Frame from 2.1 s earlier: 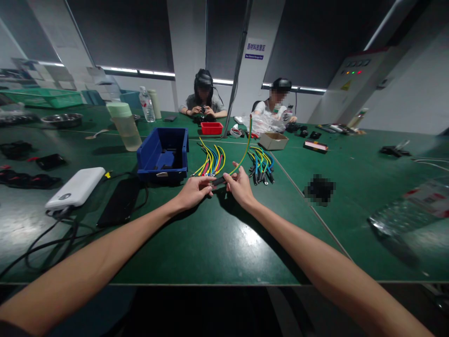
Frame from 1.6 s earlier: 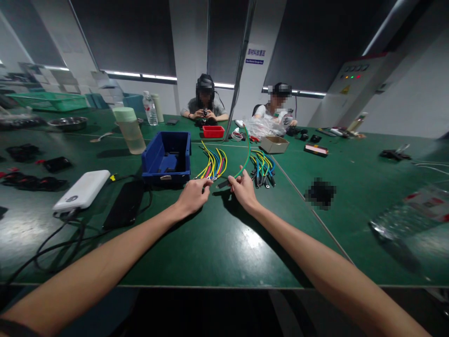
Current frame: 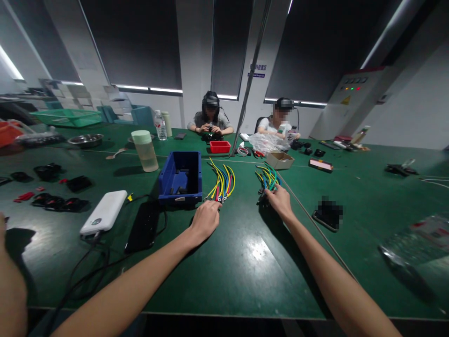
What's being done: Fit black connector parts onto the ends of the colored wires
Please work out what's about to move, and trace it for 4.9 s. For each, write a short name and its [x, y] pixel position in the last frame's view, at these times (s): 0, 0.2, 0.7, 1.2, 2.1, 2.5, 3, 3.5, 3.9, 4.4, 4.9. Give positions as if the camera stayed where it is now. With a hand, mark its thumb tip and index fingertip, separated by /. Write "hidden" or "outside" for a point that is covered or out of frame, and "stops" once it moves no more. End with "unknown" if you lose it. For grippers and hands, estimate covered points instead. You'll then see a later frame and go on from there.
red wire with ring terminal: [218, 189] [218, 189] [218, 189] [219, 190] [225, 197] [231, 198] [235, 203] [239, 205] [238, 208] [242, 212] [242, 214]
left hand: [216, 211]/[223, 208] [215, 212]/[223, 209] [217, 212]/[224, 210] [219, 212]/[226, 208] [224, 218]/[227, 222] [223, 213]/[229, 212] [220, 211]/[228, 209] [221, 208]/[226, 206] [188, 165]/[191, 166] [185, 188]/[188, 186] [188, 184]/[187, 186]
right hand: [267, 190]/[270, 186] [270, 190]/[272, 188] [273, 191]/[274, 187] [258, 192]/[255, 188] [246, 190]/[239, 193] [249, 189]/[246, 192] [246, 191]/[243, 193] [244, 190]/[244, 194] [246, 190]/[249, 193] [252, 196]/[254, 200] [252, 196]/[255, 200]

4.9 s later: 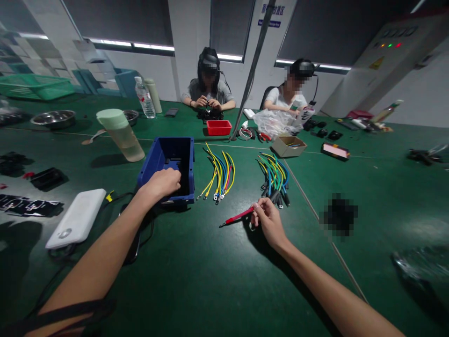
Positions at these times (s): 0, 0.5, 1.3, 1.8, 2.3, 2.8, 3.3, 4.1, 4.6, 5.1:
left hand: [177, 183]/[177, 185] [177, 177]/[175, 178] [213, 221]/[216, 224] [214, 223]/[216, 220] [210, 223]/[214, 222] [204, 222]/[213, 226] [209, 218]/[212, 220] [208, 219]/[212, 217] [208, 216]/[211, 216] [211, 220]/[213, 217]

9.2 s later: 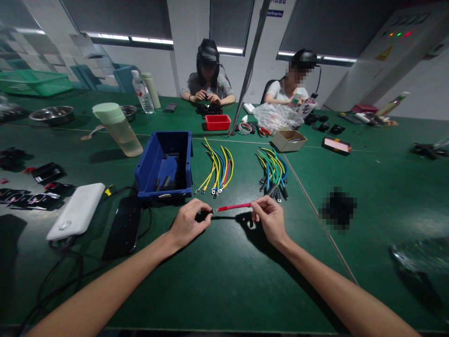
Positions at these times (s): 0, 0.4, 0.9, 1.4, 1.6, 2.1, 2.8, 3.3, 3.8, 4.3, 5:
red wire with ring terminal: [236, 206] [237, 205] [237, 205] [236, 206] [235, 208] [234, 209] [233, 209] [232, 210] [232, 211] [231, 212] [230, 214]
right hand: [251, 204]/[255, 207] [251, 204]/[254, 207] [251, 204]/[254, 207] [250, 205]/[254, 208] [249, 206]/[253, 209] [248, 206]/[252, 210] [248, 207]/[252, 211] [247, 208]/[251, 210] [246, 209]/[249, 212] [244, 211]/[248, 213] [240, 216]/[240, 216]

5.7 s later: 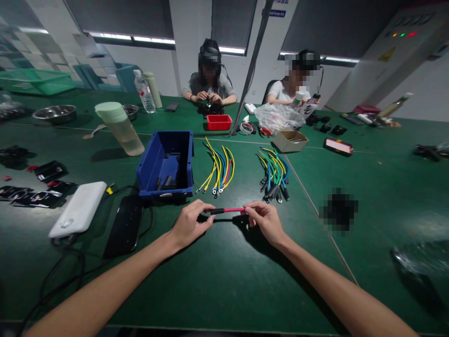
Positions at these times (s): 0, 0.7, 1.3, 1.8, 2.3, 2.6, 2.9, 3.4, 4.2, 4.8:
red wire with ring terminal: [234, 210] [233, 210] [233, 211] [233, 215] [233, 220] [234, 221] [234, 222] stops
black connector sleeve: [217, 212] [216, 211] [216, 210] [219, 215] [222, 220] [222, 221] [223, 222] [224, 223] [224, 223] [223, 227]
left hand: [212, 216]/[216, 210] [212, 217]/[217, 211] [213, 215]/[217, 210] [216, 220]/[220, 214] [220, 225]/[221, 219] [221, 226]/[222, 220] [222, 227]/[223, 222] [222, 228]/[227, 222] [221, 230]/[224, 223] [220, 235]/[231, 225]
right hand: [245, 209]/[243, 210] [244, 210]/[243, 210] [243, 212]/[241, 212] [240, 216]/[235, 218] [237, 223]/[230, 223] [236, 225]/[229, 223] [235, 226]/[229, 225] [236, 226]/[229, 226] stops

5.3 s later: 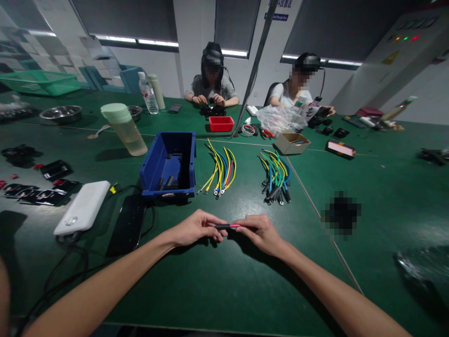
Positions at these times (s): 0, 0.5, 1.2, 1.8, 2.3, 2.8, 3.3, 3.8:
right hand: [238, 230]/[232, 227] [238, 229]/[231, 226] [236, 227]/[230, 226] [235, 231]/[230, 229] [237, 233]/[231, 227] [238, 232]/[231, 224] [237, 235]/[231, 226] [247, 224]/[248, 214]

